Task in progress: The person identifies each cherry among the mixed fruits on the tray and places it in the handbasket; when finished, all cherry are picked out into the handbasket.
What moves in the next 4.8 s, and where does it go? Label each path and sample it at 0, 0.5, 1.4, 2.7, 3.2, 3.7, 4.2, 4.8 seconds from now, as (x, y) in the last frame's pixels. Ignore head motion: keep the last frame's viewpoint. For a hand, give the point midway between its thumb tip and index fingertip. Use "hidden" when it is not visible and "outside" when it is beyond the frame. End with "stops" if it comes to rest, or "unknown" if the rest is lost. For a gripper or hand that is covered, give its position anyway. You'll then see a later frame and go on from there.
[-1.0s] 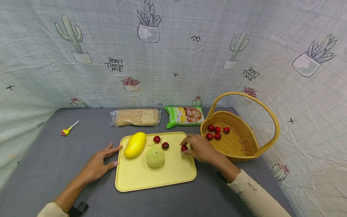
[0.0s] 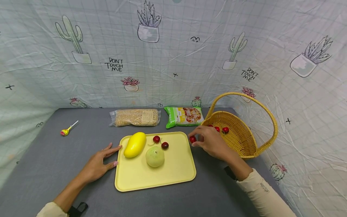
red cherry: (192, 139) (198, 134) (213, 127) (223, 129) (223, 130) (222, 133) stops
right hand: (189, 142) (195, 137) (211, 129) (221, 130) (222, 131) (222, 133) (221, 129) (210, 129)

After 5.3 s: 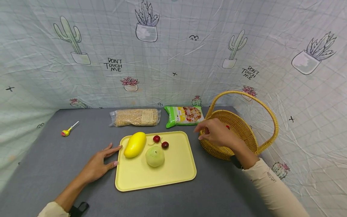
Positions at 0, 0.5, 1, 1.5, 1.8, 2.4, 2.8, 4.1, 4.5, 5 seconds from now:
dark red cherry: (165, 145) (165, 145) (165, 145) (165, 145) (165, 144) (165, 143) (168, 142) (188, 134) (196, 131) (206, 129)
right hand: (195, 137) (180, 143) (171, 143) (165, 144) (163, 145) (164, 145) (166, 143) (186, 136) (195, 133) (207, 130)

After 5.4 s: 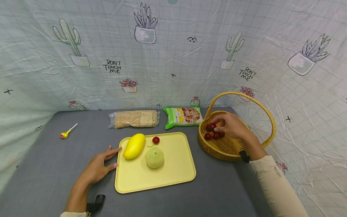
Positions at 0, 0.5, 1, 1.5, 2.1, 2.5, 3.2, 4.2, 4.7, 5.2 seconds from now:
right hand: (212, 127) (216, 124) (217, 123) (218, 124) (219, 124) (218, 121) (200, 128) (167, 136) (159, 137) (155, 139)

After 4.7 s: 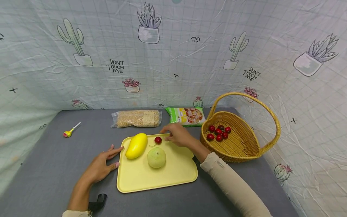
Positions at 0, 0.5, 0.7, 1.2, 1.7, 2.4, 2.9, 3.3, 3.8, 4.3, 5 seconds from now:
red cherry with stem: (158, 140) (158, 140) (158, 140) (159, 140) (165, 138) (178, 137) (189, 136) (198, 135) (209, 133) (217, 130) (219, 135)
right hand: (161, 137) (157, 139) (157, 140) (158, 141) (163, 140) (176, 139) (187, 138) (197, 137) (209, 135) (216, 131) (219, 137)

